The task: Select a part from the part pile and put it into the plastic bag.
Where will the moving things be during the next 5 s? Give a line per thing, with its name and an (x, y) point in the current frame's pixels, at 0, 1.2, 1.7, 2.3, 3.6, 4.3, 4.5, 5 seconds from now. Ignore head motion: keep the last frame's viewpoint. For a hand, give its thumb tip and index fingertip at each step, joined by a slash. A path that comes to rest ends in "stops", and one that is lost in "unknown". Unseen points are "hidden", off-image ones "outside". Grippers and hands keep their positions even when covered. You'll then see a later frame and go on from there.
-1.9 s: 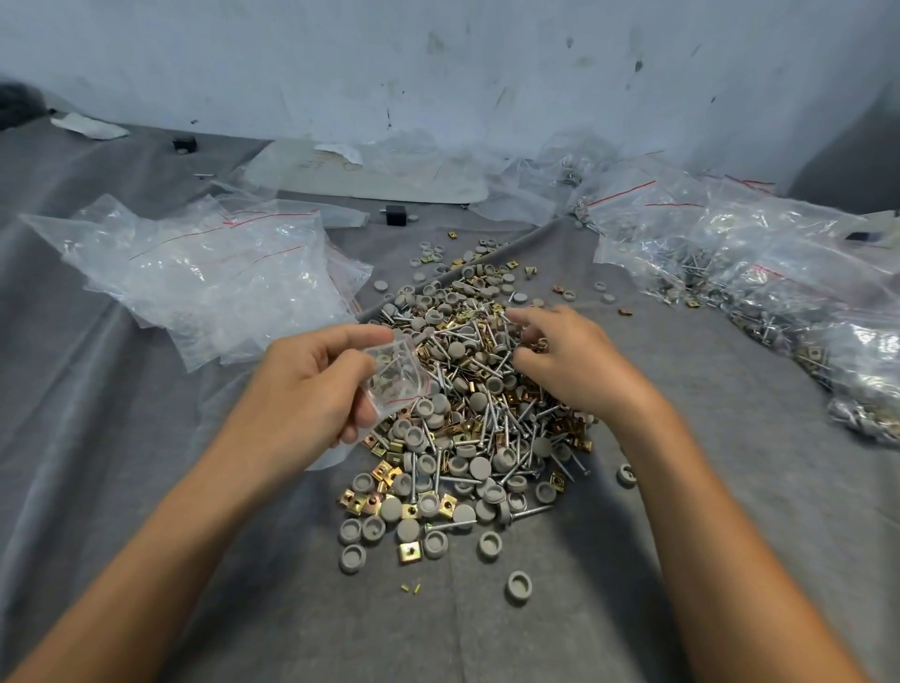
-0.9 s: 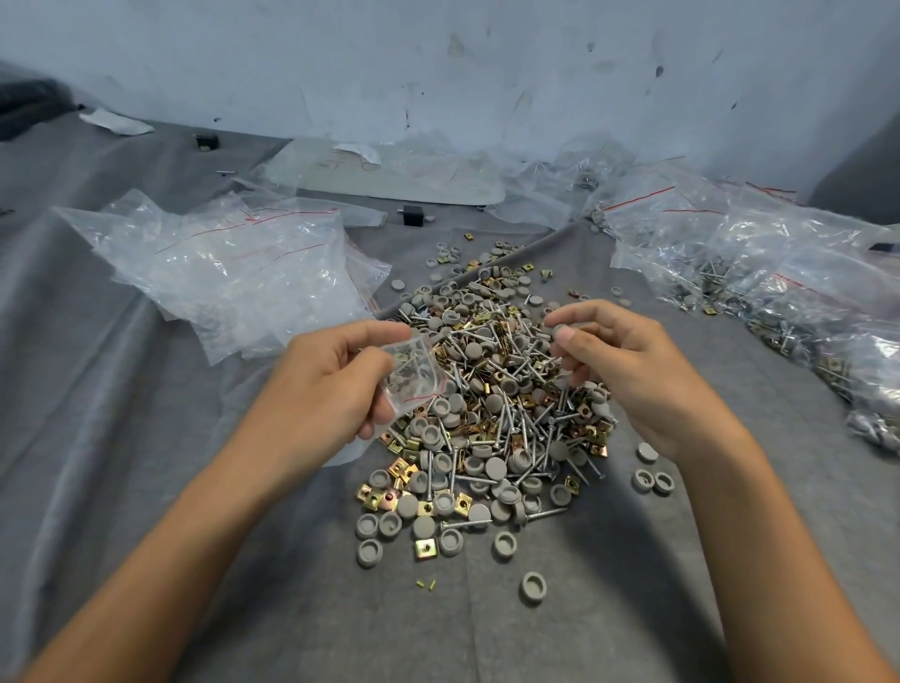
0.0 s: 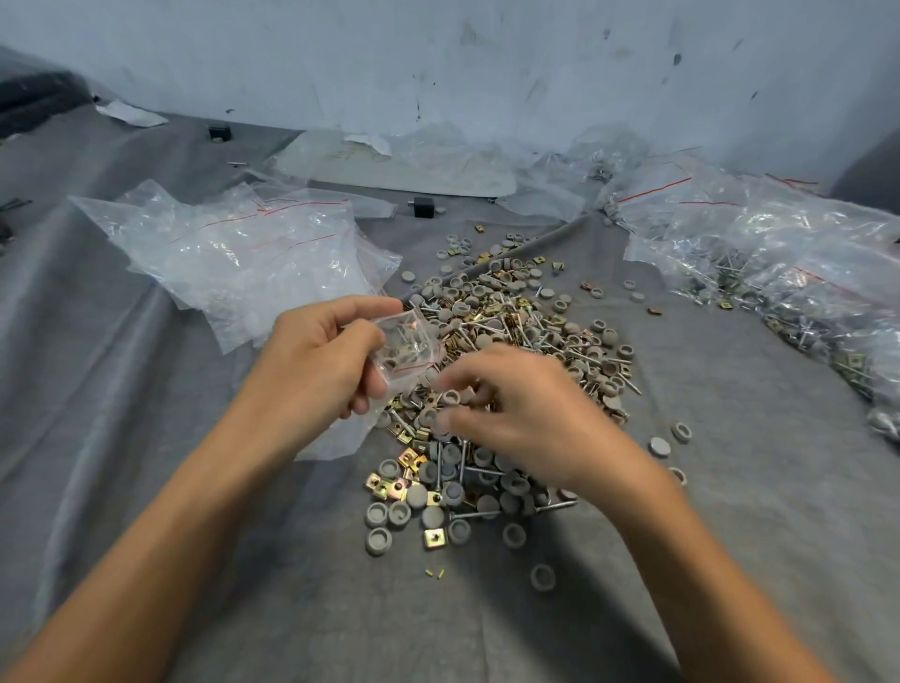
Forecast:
clear zip bag with parts: (397, 359) (405, 370) (393, 362) (398, 366) (409, 369) (408, 383) (411, 375) (395, 375)
left hand: (370, 328)/(407, 304) (381, 342)/(419, 320) (370, 333)/(408, 303) (374, 335)/(409, 306) (382, 343)/(419, 319) (392, 348)/(430, 325) (389, 347)/(429, 325) (372, 338)/(409, 312)
right hand: (439, 414)/(428, 388) (472, 363)/(469, 317) (380, 479)/(385, 454) (406, 472)/(410, 460) (465, 375)/(473, 373) (436, 369)/(432, 360) (445, 362)/(439, 350) (427, 407)/(434, 411)

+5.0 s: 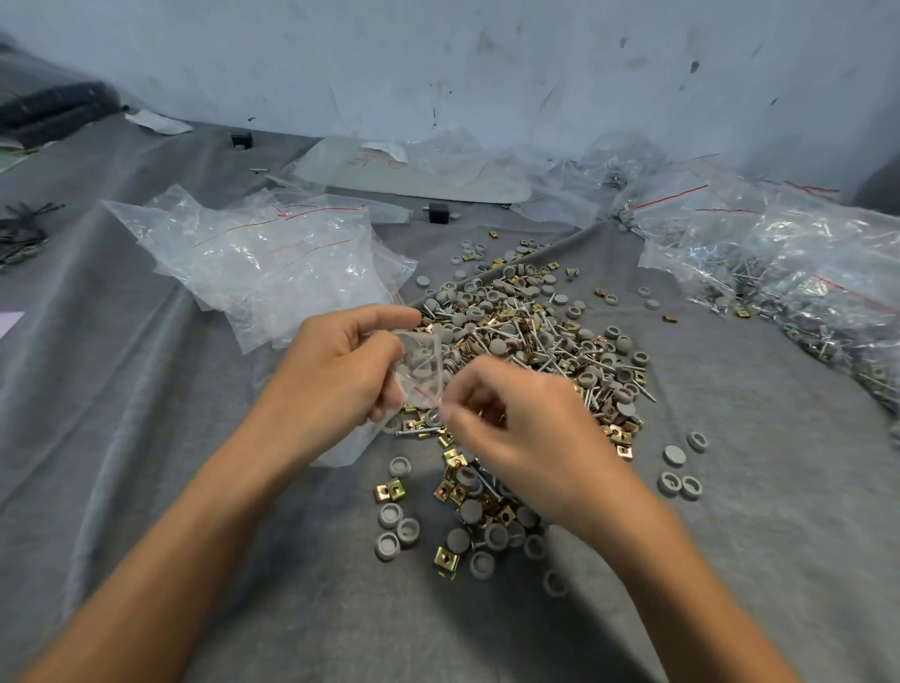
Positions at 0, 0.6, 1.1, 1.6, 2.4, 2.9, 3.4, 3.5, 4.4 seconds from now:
clear zip bag with parts: (411, 377) (398, 366) (400, 369) (429, 394) (421, 393) (414, 384) (414, 384) (414, 384) (353, 382)
square brass nuts: (390, 491) (390, 491) (399, 478) (442, 402) hidden hidden hidden hidden hidden
left hand: (389, 341)/(425, 315) (379, 330)/(413, 303) (379, 332)/(415, 303) (413, 363)/(452, 339) (401, 359)/(445, 338) (395, 350)/(432, 323) (395, 351)/(432, 322) (395, 352)/(432, 323) (329, 311)/(370, 292)
right hand: (442, 410)/(448, 413) (412, 467)/(392, 464) (407, 473)/(402, 467) (464, 377)/(452, 373) (467, 381)/(455, 371) (423, 477)/(426, 468) (456, 444)/(458, 444) (469, 412)/(472, 417) (436, 482)/(435, 475)

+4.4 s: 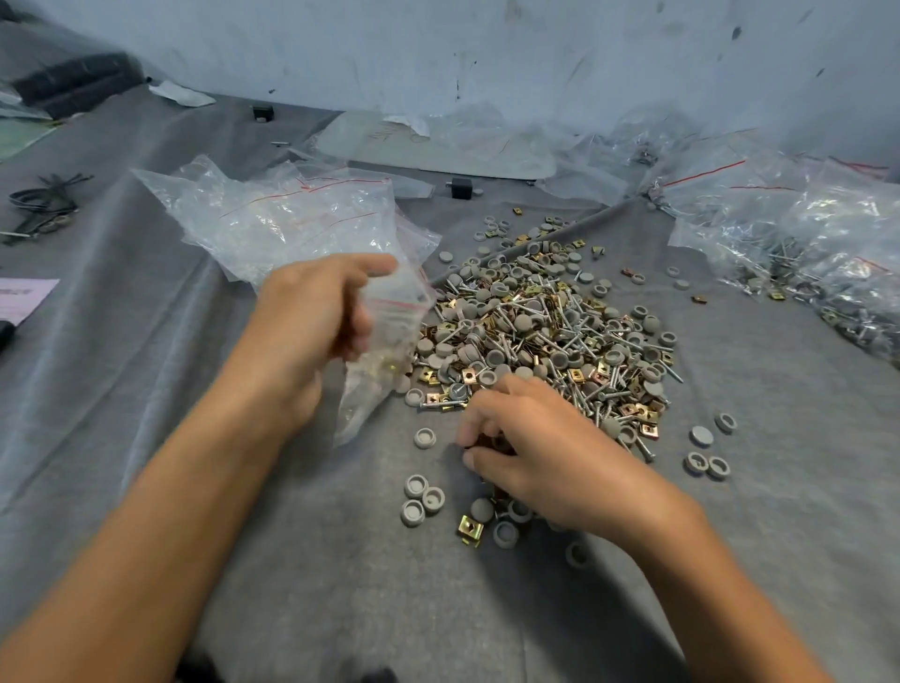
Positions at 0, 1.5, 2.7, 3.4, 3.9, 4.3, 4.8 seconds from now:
clear zip bag with parts: (380, 352) (368, 348) (421, 374) (427, 374) (452, 383) (450, 390) (441, 393)
long silver screws: hidden hidden (571, 378) (585, 331) (514, 344) (477, 355) hidden
left hand: (357, 280)/(398, 262) (351, 277)/(401, 260) (418, 326)/(466, 304) (424, 331)/(471, 307) (444, 347)/(488, 332) (444, 351)/(505, 336) (442, 350)/(493, 332)
right hand: (460, 454)/(460, 447) (533, 401)/(537, 408) (565, 386)/(576, 403) (594, 332)/(579, 327) (529, 344)/(510, 340) (491, 352)/(473, 347) (479, 375)/(464, 344)

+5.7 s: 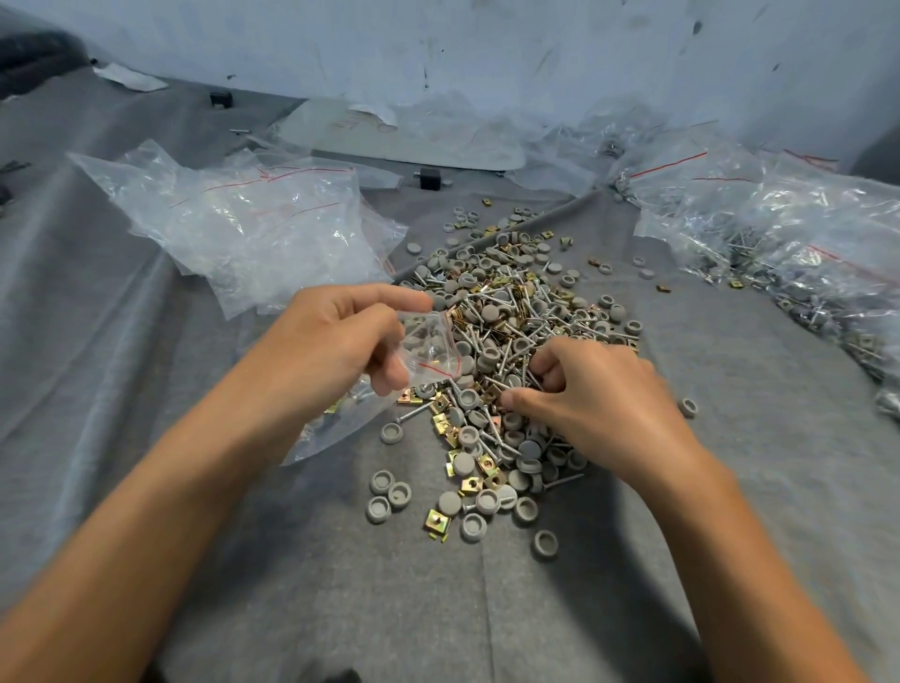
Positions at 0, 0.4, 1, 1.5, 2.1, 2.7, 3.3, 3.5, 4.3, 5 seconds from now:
clear zip bag with parts: (401, 369) (405, 367) (406, 366) (421, 378) (416, 380) (412, 372) (413, 373) (416, 373) (415, 374) (422, 395)
long silver screws: hidden (512, 372) (551, 328) (457, 342) (447, 349) hidden hidden hidden hidden hidden
left hand: (394, 333)/(441, 307) (394, 331)/(441, 308) (395, 333)/(444, 314) (407, 344)/(463, 326) (407, 342)/(469, 324) (396, 335)/(444, 317) (404, 341)/(450, 321) (404, 340)/(453, 321) (400, 339)/(448, 322) (421, 357)/(473, 336)
right hand: (495, 386)/(536, 380) (517, 374)/(536, 382) (553, 321)/(538, 332) (474, 331)/(453, 326) (461, 347)/(440, 326) (495, 513)/(497, 483) (507, 466)/(513, 463) (498, 444)/(509, 450) (498, 486)/(504, 478) (474, 351)/(458, 347)

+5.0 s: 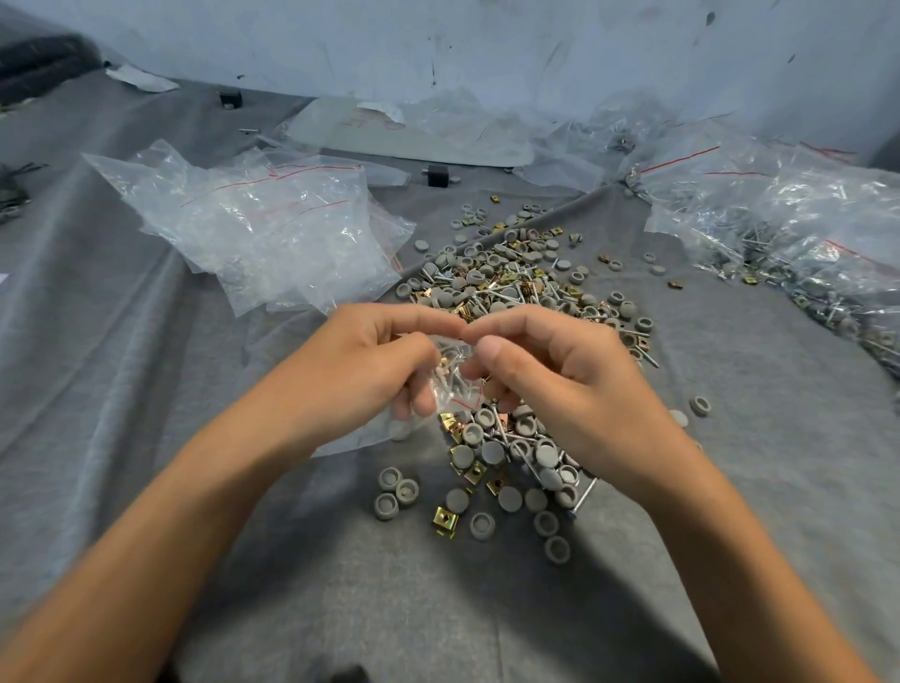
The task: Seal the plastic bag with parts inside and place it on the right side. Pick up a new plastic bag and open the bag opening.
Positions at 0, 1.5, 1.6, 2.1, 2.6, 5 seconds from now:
clear zip bag with parts: (429, 391) (454, 330) (461, 347) (490, 368) (492, 383) outside
left hand: (428, 353)/(481, 332) (428, 284)/(424, 289) (439, 289)/(437, 296) (480, 317)/(492, 294) (486, 319)/(495, 314) (328, 302)/(294, 271)
right hand: (481, 347)/(465, 343) (526, 310)/(529, 312) (517, 312)/(522, 269) (494, 316)/(500, 324) (489, 333)/(497, 337) (751, 289)/(754, 267)

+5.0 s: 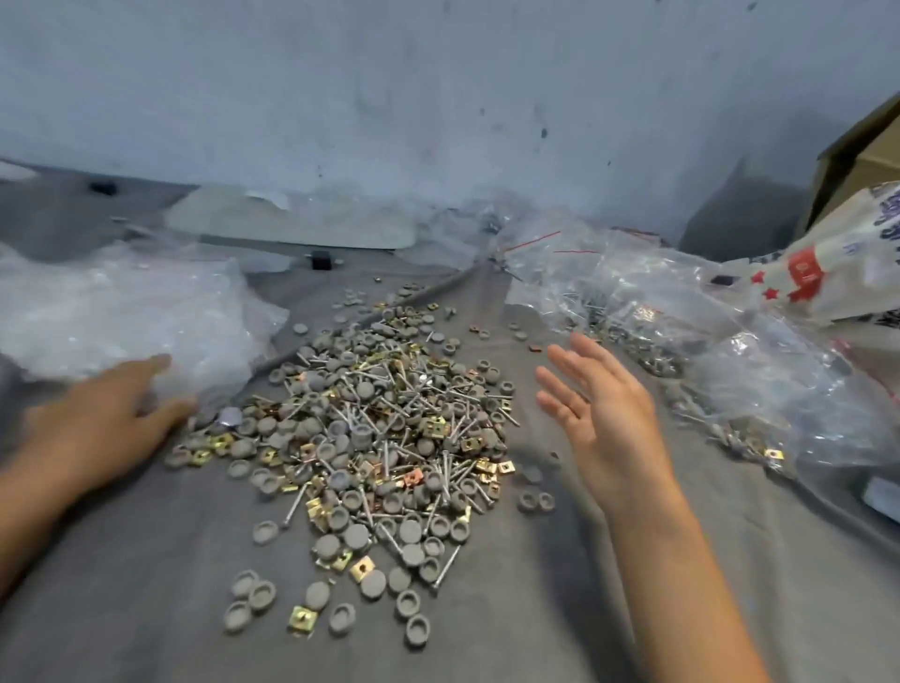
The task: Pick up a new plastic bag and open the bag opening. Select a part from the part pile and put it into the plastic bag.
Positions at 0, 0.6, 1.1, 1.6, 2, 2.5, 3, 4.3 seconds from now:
empty clear zip bag: hidden (162, 312) (340, 468) (338, 534) (311, 521) (248, 403) (283, 431) (254, 409)
left hand: (192, 395)/(157, 365) (150, 308)/(139, 318) (357, 469)/(350, 454) (289, 477)/(311, 451) (242, 450)/(254, 427) (219, 404)/(247, 376) (269, 456)/(294, 430) (161, 361)/(148, 341)
right hand: (566, 356)/(568, 337) (403, 397)/(377, 382) (355, 411)/(321, 412) (312, 432)/(319, 459) (325, 468)/(320, 470) (280, 496)/(232, 431) (266, 497)/(273, 462) (306, 448)/(310, 430)

